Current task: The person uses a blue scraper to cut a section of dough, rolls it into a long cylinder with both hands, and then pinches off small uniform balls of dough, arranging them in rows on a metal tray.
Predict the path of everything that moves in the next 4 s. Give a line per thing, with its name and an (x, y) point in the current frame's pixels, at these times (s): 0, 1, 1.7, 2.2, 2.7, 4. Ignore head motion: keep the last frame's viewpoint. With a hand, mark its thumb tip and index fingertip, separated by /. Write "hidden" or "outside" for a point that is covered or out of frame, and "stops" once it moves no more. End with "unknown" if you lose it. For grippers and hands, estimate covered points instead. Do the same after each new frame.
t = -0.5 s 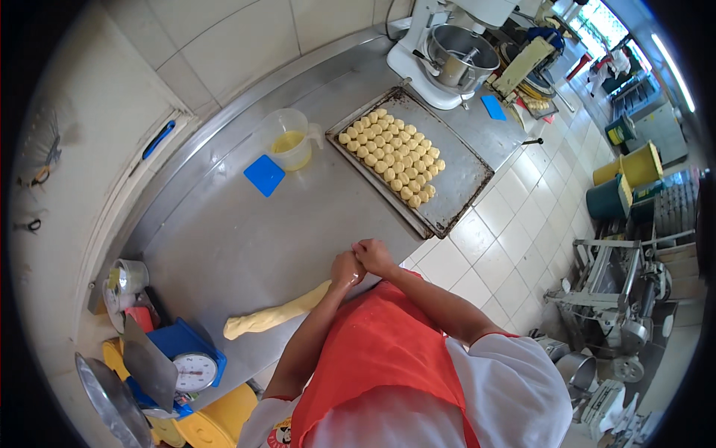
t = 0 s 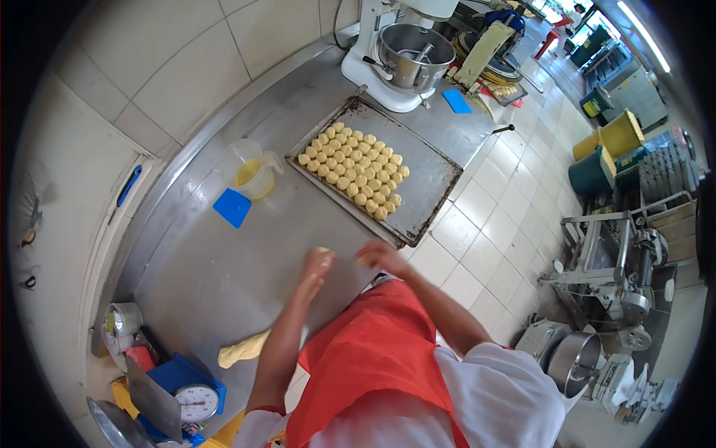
long dough cylinder: (264, 339) (281, 322) (283, 320) (281, 321) (269, 331) (292, 311)
left hand: (335, 258)/(330, 265) (353, 263)/(349, 262) (333, 273)/(329, 254) (333, 277)/(328, 269) (306, 263)/(302, 268) (295, 319)/(278, 311)
right hand: (366, 257)/(360, 257) (349, 247)/(351, 250) (402, 186)/(410, 180) (323, 258)/(322, 257) (336, 284)/(337, 288) (288, 191)/(300, 168)

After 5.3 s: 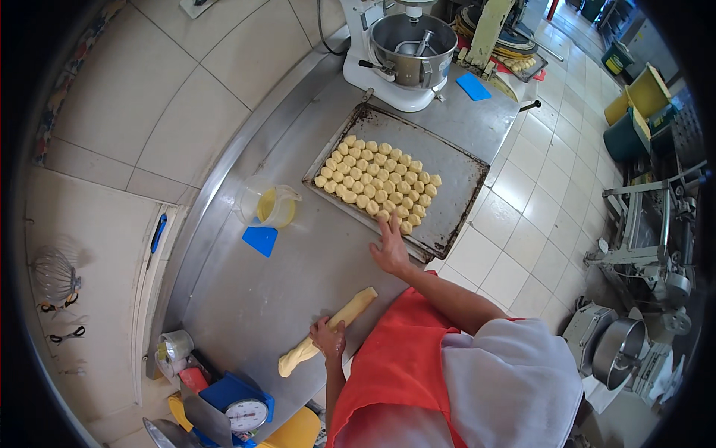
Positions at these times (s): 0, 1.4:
left hand: (344, 324)/(326, 318) (359, 313)/(345, 299)
right hand: (372, 245)/(376, 222) (357, 307)/(361, 282)

